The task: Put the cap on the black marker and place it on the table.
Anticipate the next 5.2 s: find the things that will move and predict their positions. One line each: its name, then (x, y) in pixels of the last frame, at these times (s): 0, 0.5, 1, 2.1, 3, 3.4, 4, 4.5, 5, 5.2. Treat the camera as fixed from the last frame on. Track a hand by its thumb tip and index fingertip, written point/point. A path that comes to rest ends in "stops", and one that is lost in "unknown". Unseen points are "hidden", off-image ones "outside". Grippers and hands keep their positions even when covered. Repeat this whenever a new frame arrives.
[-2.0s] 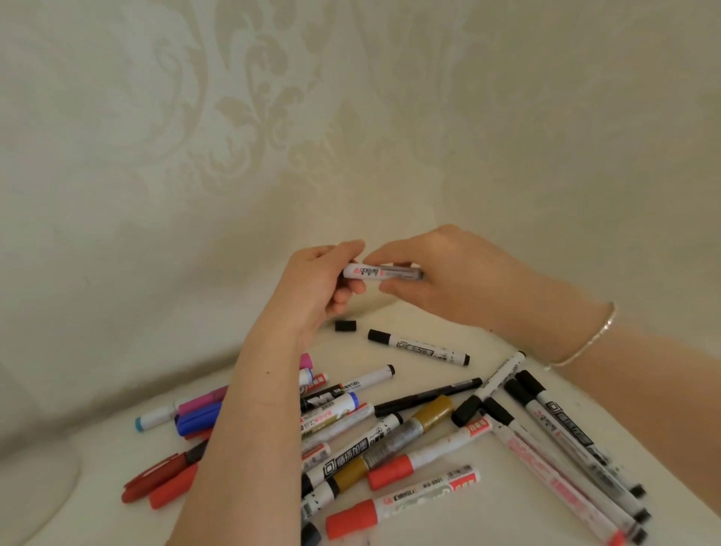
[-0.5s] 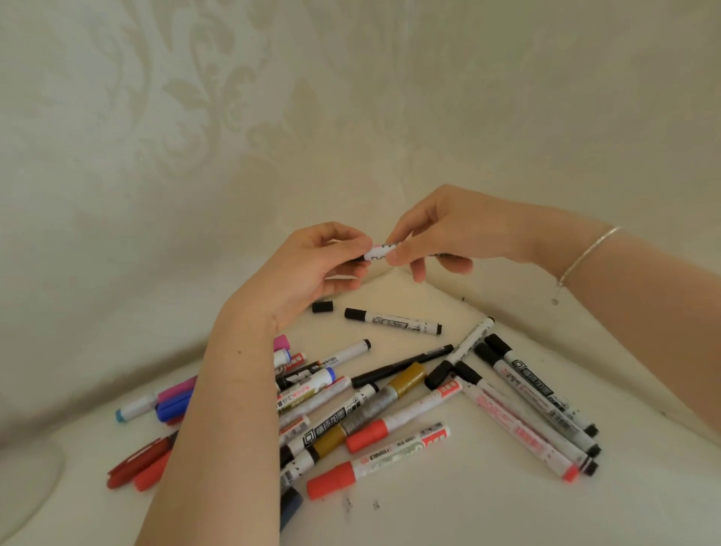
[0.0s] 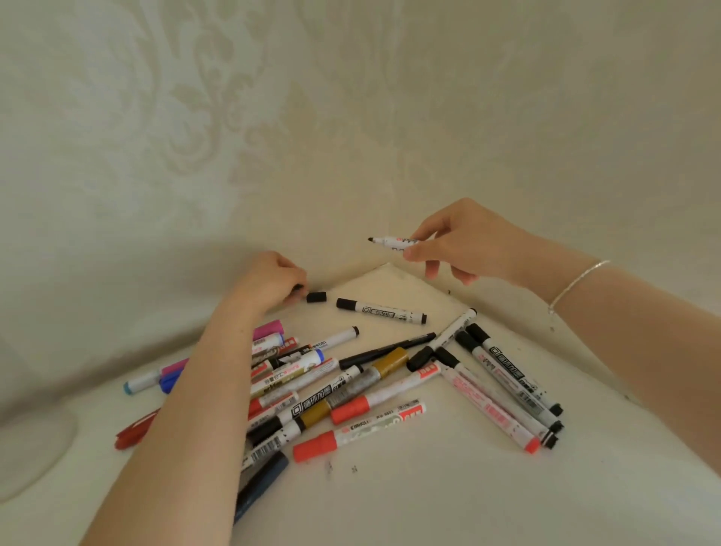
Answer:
white whiteboard marker with black tip: (419, 244) (398, 249) (417, 213) (481, 320) (461, 293) (456, 309) (450, 309) (444, 322) (483, 335) (488, 334)
black marker cap: (317, 297) (326, 299) (368, 244) (348, 299) (345, 275) (346, 305) (363, 309) (366, 296) (380, 293) (391, 291)
black marker cap: (339, 249) (334, 251) (329, 253) (287, 296) (300, 327) (274, 350) hidden hidden hidden hidden
left hand: (303, 275)/(305, 279) (315, 286)/(317, 285) (383, 250)/(386, 221) (360, 317)/(375, 287) (342, 280)/(362, 281) (349, 304)/(357, 309) (366, 311)/(387, 307) (391, 312)/(404, 311) (408, 311)/(423, 304) (414, 315)/(426, 307)
right hand: (403, 253)/(404, 257) (385, 251)/(388, 258) (406, 210)/(392, 194) (444, 321)/(413, 298) (424, 292)/(399, 268) (420, 320)/(387, 298) (406, 324)/(390, 311) (414, 324)/(393, 311) (434, 321)/(373, 287) (436, 312)/(381, 261)

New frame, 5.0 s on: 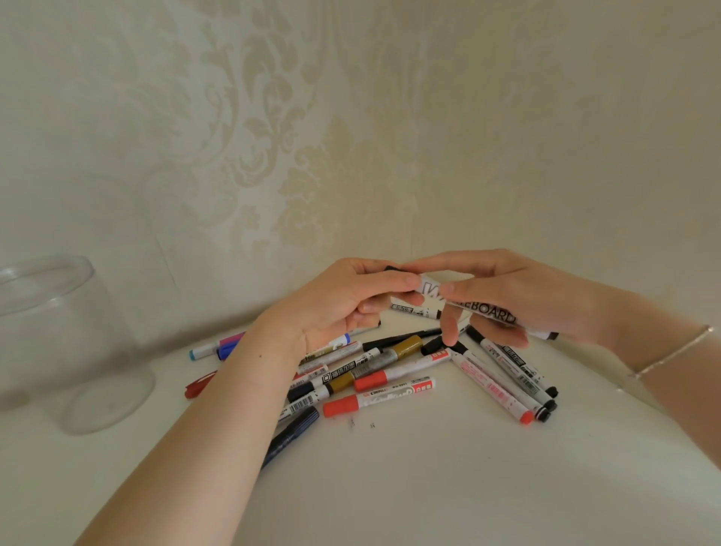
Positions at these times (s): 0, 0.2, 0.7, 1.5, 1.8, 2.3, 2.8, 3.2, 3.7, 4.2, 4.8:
white whiteboard marker with black tip: (473, 305) (479, 307) (530, 314) (532, 343) (521, 343) (543, 359) (529, 347) (528, 353) hidden hidden hidden
black marker cap: (397, 274) (406, 274) (471, 268) (512, 322) (501, 324) (507, 327) (508, 329) (504, 332) hidden hidden hidden
black marker cap: hidden hidden hidden hidden hidden hidden (430, 339) (421, 339) (414, 326) (407, 313) (405, 307)
white marker with red label and red end: (491, 388) (491, 388) (491, 388) (491, 388) (491, 388) (491, 388) (491, 388) (491, 388) (495, 393) (462, 331) (455, 314)
left hand: (417, 287)/(430, 285) (422, 292)/(433, 288) (451, 296)/(452, 294) (379, 343)/(409, 340) (433, 357)/(437, 350) (403, 358)/(409, 360) (439, 358)/(449, 332) (427, 336)/(437, 329) (437, 345)/(437, 336) (413, 328)/(413, 305) (412, 318)/(417, 288)
right hand: (434, 289)/(391, 266) (439, 289)/(397, 248) (483, 291)/(448, 250) (519, 332)/(502, 320) (496, 330)/(487, 317) (510, 329)/(494, 315) (510, 328)/(503, 315) (515, 328)/(508, 319) (463, 365)/(480, 360) (446, 333)/(452, 332) (451, 318)/(428, 304)

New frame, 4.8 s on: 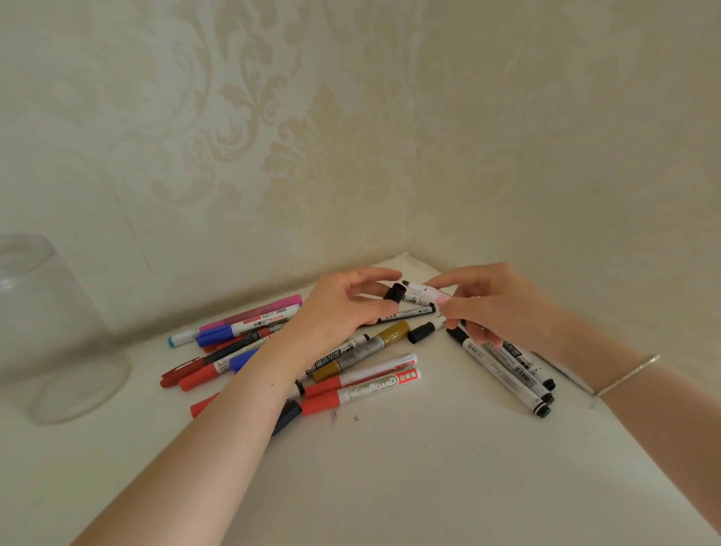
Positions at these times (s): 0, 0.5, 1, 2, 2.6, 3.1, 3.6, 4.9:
white whiteboard marker with black tip: hidden hidden hidden hidden (541, 352) (555, 357) (537, 342) hidden
black marker cap: (394, 294) (394, 308) (378, 298) (427, 272) (446, 337) (442, 350) stops
white marker with red label and red end: (445, 302) (448, 315) (443, 313) (476, 328) (498, 391) (479, 397) stops
bunch of black-capped markers: (510, 368) (510, 368) (510, 368) (510, 368) (510, 368) (510, 368) (510, 368) (475, 380)
left hand: (399, 305)/(406, 273) (399, 316)/(420, 296) (417, 302)/(409, 311) (436, 277)/(439, 273) (462, 336)/(456, 335) (381, 287)/(388, 289) (348, 322)/(355, 325) (336, 347)/(349, 350)
right hand: (441, 306)/(417, 290) (437, 316)/(411, 306) (411, 314)/(416, 311) (448, 298)/(429, 310) (540, 339)/(525, 320) (522, 332)/(491, 317) (501, 304)/(485, 300) (470, 308)/(460, 311)

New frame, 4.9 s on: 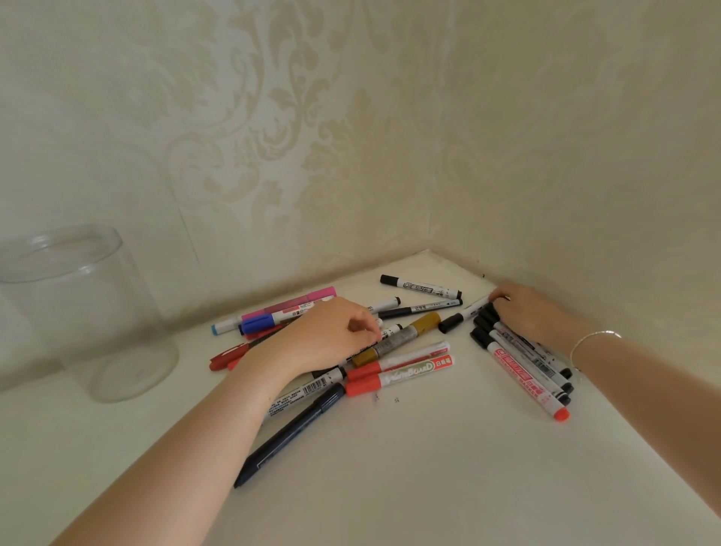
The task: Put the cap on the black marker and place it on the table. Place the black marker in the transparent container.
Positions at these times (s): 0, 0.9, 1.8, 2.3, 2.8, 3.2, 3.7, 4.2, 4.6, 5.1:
bunch of black-capped markers: (530, 352) (539, 352) (421, 256) (499, 233) (523, 224) (479, 210) (455, 215) (476, 206) (457, 216) (429, 225)
slim white marker with black cap: (469, 312) (469, 312) (469, 312) (467, 314) (468, 286) (433, 259) (430, 270) (448, 261) hidden hidden
white marker with black cap and black label: (420, 288) (420, 288) (420, 288) (420, 288) (420, 288) (420, 288) (406, 283) (414, 269) (423, 242) (413, 254)
left hand: (377, 333)/(388, 337) (406, 330)/(414, 336) (394, 289)/(404, 289) (448, 294)/(451, 294) (460, 270)/(457, 269) (447, 199)/(452, 198) (405, 263)/(403, 256) (403, 251)/(410, 249) (436, 217)/(435, 200) (428, 224)/(440, 218)
right hand: (499, 300)/(488, 303) (492, 321)/(502, 305) (410, 244)/(430, 219) (463, 234)/(465, 223) (472, 250)/(476, 240) (439, 233)/(426, 216) (429, 237)/(431, 232) (451, 227)/(446, 219) (438, 233)/(423, 227) (418, 225)/(414, 227)

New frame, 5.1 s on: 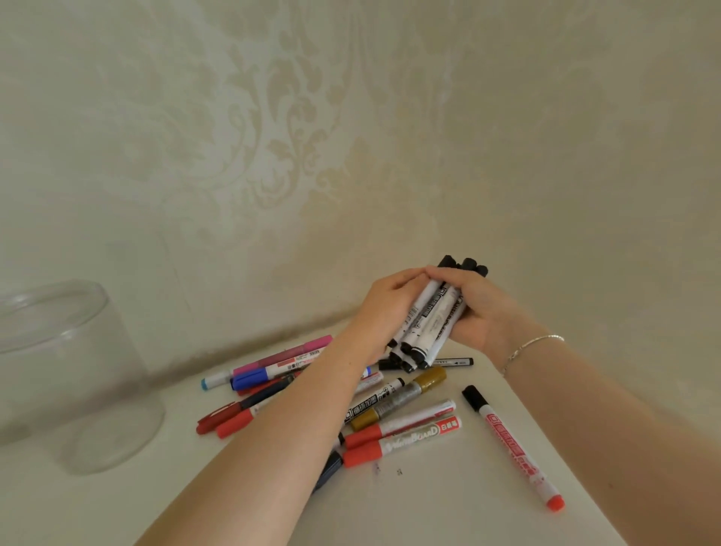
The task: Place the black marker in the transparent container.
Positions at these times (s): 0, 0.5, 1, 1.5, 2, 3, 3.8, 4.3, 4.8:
bunch of black-capped markers: (434, 314) (433, 291) (334, 255) (66, 200) (72, 205) (249, 233) (250, 240) (248, 249) (255, 264)
transparent round container: (77, 376) (77, 376) (77, 376) (77, 376) (87, 348) (242, 287) (240, 299) (244, 295) (256, 292)
left hand: (429, 275)/(441, 268) (402, 289)/(432, 302) (328, 294)/(317, 298) outside (124, 334)/outside (294, 290)/(227, 203) (290, 292)/(227, 211) (288, 302)/(225, 211) (295, 314)/(240, 212)
right hand: (419, 276)/(415, 277) (416, 261)/(448, 229) (301, 219)/(326, 189) (18, 139)/(56, 111) (28, 146)/(82, 109) (229, 224)/(249, 90) (226, 243)/(225, 185) (214, 245)/(218, 247) (236, 257)/(244, 261)

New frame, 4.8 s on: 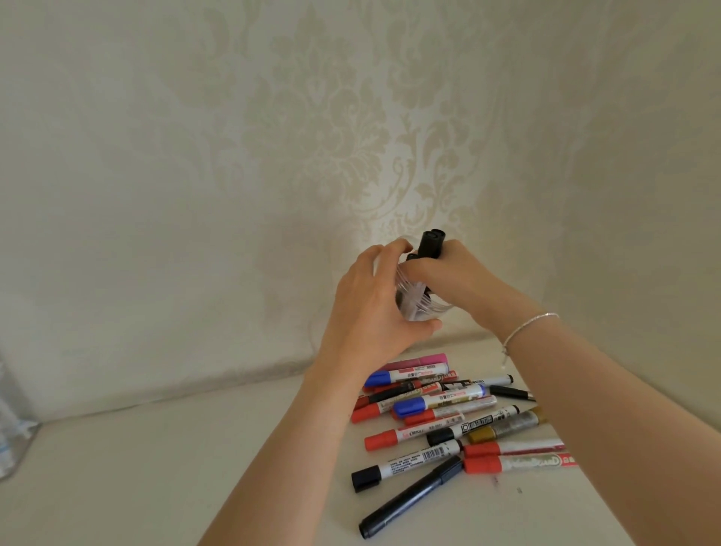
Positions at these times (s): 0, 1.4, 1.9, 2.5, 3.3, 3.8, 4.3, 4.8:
bunch of black-capped markers: (417, 281) (395, 315) (398, 322) (399, 329) (398, 336) (408, 350) (399, 351) (389, 353)
transparent round container: (406, 304) (390, 315) (394, 312) (401, 315) (398, 322) (409, 328) (418, 339) (395, 329)
left hand: (443, 325)/(410, 240) (425, 352)/(403, 265) (422, 349)/(401, 259) (432, 363)/(418, 264) (417, 366)/(396, 274) (437, 381)/(420, 260) (448, 391)/(439, 267) (419, 379)/(396, 269)
right hand: (402, 274)/(410, 277) (412, 316)/(386, 299) (418, 312)/(398, 308) (396, 325)/(387, 316) (429, 330)/(404, 312) (428, 353)/(406, 305) unknown

